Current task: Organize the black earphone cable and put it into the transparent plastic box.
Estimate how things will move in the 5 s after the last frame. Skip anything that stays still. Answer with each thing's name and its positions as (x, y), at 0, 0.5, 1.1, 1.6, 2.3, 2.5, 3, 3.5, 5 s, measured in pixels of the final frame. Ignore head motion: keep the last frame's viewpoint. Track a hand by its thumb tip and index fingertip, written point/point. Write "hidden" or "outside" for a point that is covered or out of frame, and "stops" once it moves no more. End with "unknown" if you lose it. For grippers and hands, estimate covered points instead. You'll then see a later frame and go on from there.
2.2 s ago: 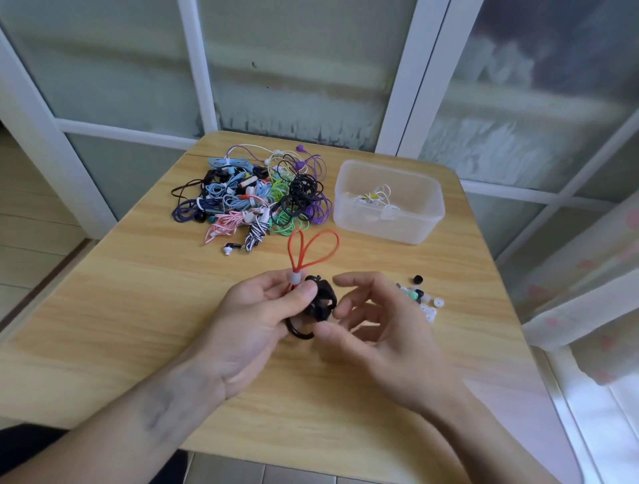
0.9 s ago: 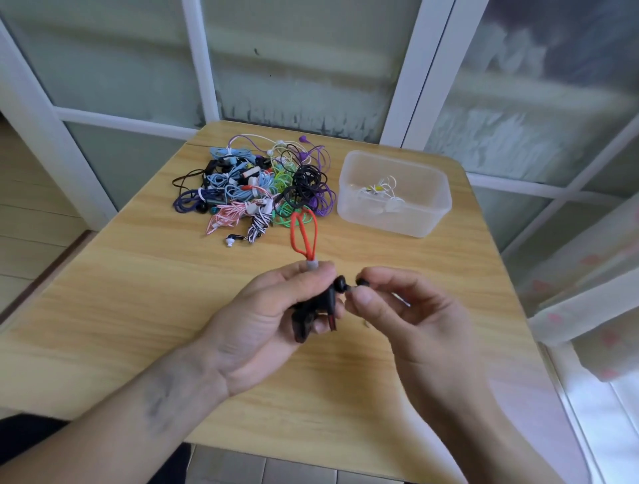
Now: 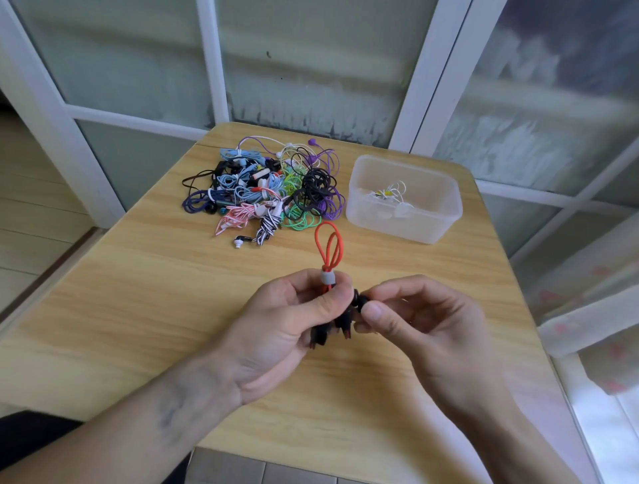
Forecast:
black ear-hook earphones with red cable: (332, 306) (336, 320) (336, 326) (329, 312) (326, 305) (325, 304) (355, 299) (325, 290) (339, 309)
black silicone ear tip: (362, 300) (366, 312) (363, 317) (353, 297) (353, 294) (349, 290) (364, 285) hidden hidden
left hand: (350, 293)/(355, 287) (363, 303)/(363, 301) (360, 311)/(366, 305) (347, 293)/(351, 287) (340, 282)/(343, 289) (337, 282)/(342, 289) (352, 312)/(374, 300) (338, 292)/(331, 278) (348, 332)/(361, 295)
right hand: (371, 315)/(372, 303) (373, 324)/(367, 311) (368, 325)/(366, 315) (355, 305)/(347, 288) (362, 299)/(357, 279) (354, 306)/(361, 278) (371, 297)/(372, 286) (364, 297)/(357, 282) (366, 317)/(353, 306)

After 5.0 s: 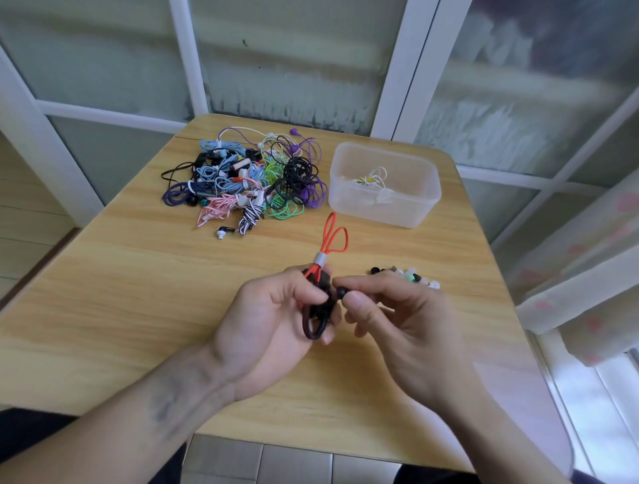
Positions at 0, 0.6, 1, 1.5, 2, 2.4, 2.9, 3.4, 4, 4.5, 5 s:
black ear-hook earphones with red cable: (318, 290) (316, 293) (318, 302) (320, 313) (321, 315) (318, 302) (319, 291) (299, 271) (326, 273) (316, 219) (279, 113)
black silicone ear tip: (341, 292) (335, 302) (334, 309) (335, 316) (332, 312) hidden hidden hidden hidden hidden hidden
left hand: (327, 310)/(341, 276) (319, 324)/(335, 272) (321, 258)/(337, 274) (331, 272)/(338, 283) (334, 263)/(335, 278) (329, 248)/(328, 267) (319, 229)/(320, 252) (290, 227)/(312, 249) (342, 232)/(339, 247) (341, 228)/(332, 214) (304, 120)/(278, 102)
right hand: (347, 297)/(334, 287) (340, 314)/(334, 294) (339, 317)/(334, 305) (336, 321)/(332, 316) (334, 320)/(332, 310) (329, 309)/(326, 290) (325, 285)/(319, 278) (316, 282)/(310, 254) (340, 276)/(336, 267) (371, 239)/(371, 221) (389, 241)/(387, 225)

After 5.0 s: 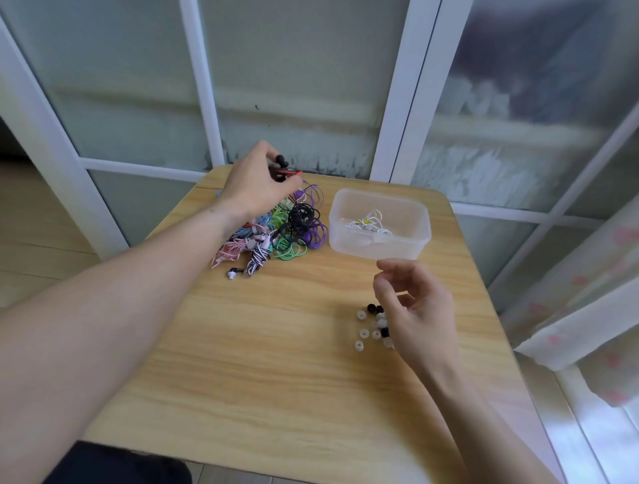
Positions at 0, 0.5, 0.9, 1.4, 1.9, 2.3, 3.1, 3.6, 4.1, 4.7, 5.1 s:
black ear-hook earphones with red cable: (283, 171) (371, 210) (352, 220) stops
coiled black earphone cable: (303, 219) (310, 217) (315, 215) (300, 200) (309, 219) (315, 265) (296, 322) (300, 345) (306, 351) (312, 355) (313, 350)
left hand: (304, 176)/(282, 161) (371, 218)/(366, 212) (312, 228)/(315, 212) (305, 219)/(299, 204) (302, 224)/(323, 215) (298, 282)/(338, 258) (328, 319)/(327, 308) (323, 322)/(325, 333) (337, 322)/(334, 336) (337, 329)/(350, 337) (338, 325)/(336, 325)
right hand: (380, 281)/(376, 266) (382, 275)/(378, 262) (387, 273)/(383, 260) (383, 277)/(377, 267) (361, 280)/(366, 264) (326, 304)/(333, 288) (351, 322)/(363, 308) (350, 333)/(349, 305) (329, 356)/(334, 330) (394, 297)/(389, 300) (390, 286)/(390, 295)

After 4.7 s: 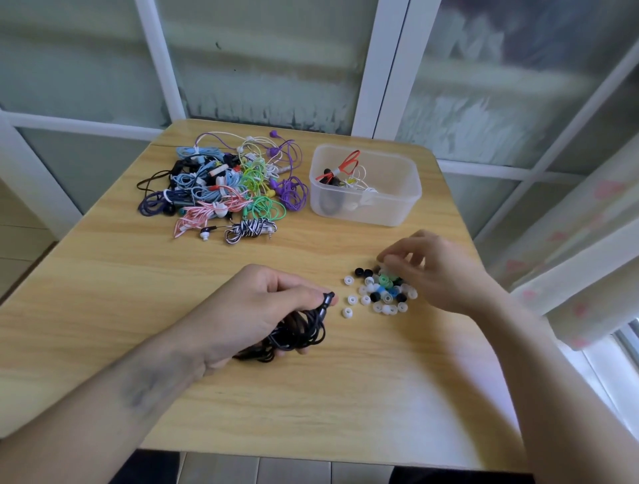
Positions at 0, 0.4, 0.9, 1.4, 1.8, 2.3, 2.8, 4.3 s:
coiled black earphone cable: (298, 328) (299, 323) (294, 318) (294, 317) (297, 325) (299, 317) (298, 315) (303, 328)
dark gray silicone ear tip: (378, 268) (378, 259) (344, 287) (347, 280) (342, 292) (345, 307) (339, 310) (350, 291)
left hand: (324, 298)/(339, 305) (325, 293)/(323, 293) (327, 282)/(340, 281) (324, 281)/(335, 280) (327, 288)/(335, 286) (336, 313)/(340, 301) (333, 307)/(337, 299) (333, 303)/(340, 290)
right hand: (384, 259)/(378, 263) (379, 248)/(379, 258) (355, 296)/(349, 285) (355, 278)/(346, 264) (355, 298)/(344, 285) (368, 334)/(349, 301) (359, 332)/(343, 308) (359, 293)/(351, 285)

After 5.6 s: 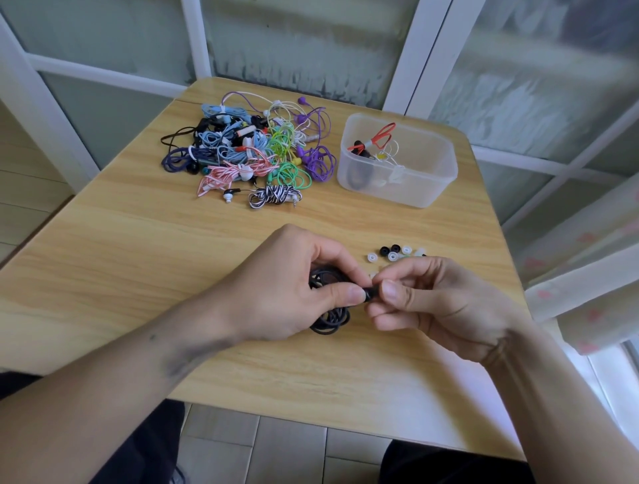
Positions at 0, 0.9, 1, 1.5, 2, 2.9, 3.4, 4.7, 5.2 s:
coiled black earphone cable: (329, 300) (323, 282) (323, 286) (325, 292) (321, 289) (322, 299) (322, 299) (325, 285) (320, 283)
dark gray silicone ear tip: (373, 292) (361, 267) (361, 267) (367, 269) (359, 265) (364, 265) (361, 264) (348, 279) (353, 261)
left hand: (364, 295)/(371, 286) (350, 262)/(353, 258) (351, 270)/(356, 260) (351, 275)/(356, 267) (350, 269)/(353, 263) (349, 274)/(353, 265) (351, 272)/(352, 265) (331, 271)/(348, 272) (341, 263)/(342, 257)
right hand: (389, 303)/(376, 292) (373, 270)/(354, 266) (372, 268)/(355, 265) (377, 269)/(364, 260) (368, 263)/(361, 254) (373, 270)/(360, 261) (368, 274)/(361, 260) (350, 291)/(352, 295) (355, 260)/(349, 256)

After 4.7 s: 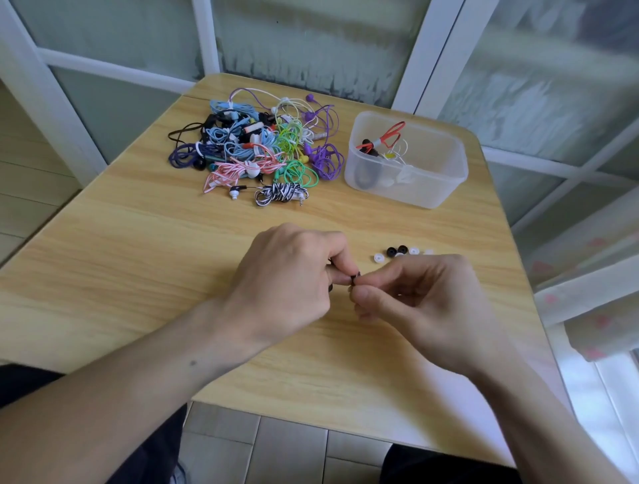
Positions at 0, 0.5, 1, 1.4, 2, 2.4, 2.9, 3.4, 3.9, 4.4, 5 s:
coiled black earphone cable: (330, 285) (326, 283) (328, 289) (325, 277) (319, 299) (317, 299) (317, 292) (319, 291) (330, 271) (330, 277) (329, 277)
dark gray silicone ear tip: (354, 279) (360, 261) (358, 269) (355, 259) (370, 271) (363, 275) (360, 262) (359, 260) (358, 251) (360, 263) (366, 264)
left hand: (337, 271)/(355, 272) (348, 263)/(349, 257) (350, 267)/(350, 265) (347, 259)/(346, 256) (358, 277)/(351, 272) (358, 272)/(346, 270) (364, 263)/(350, 261) (362, 260)/(345, 261) (345, 242)/(345, 250) (348, 255)/(350, 256) (355, 263)/(350, 258)
right hand: (357, 292)/(359, 296) (362, 260)/(357, 256) (358, 269)/(358, 273) (359, 259)/(345, 241) (379, 272)/(365, 262) (370, 276)/(355, 263) (365, 270)/(362, 258) (367, 261)/(360, 251) (360, 270)/(354, 261) (368, 271)/(365, 255) (369, 276)/(370, 259)

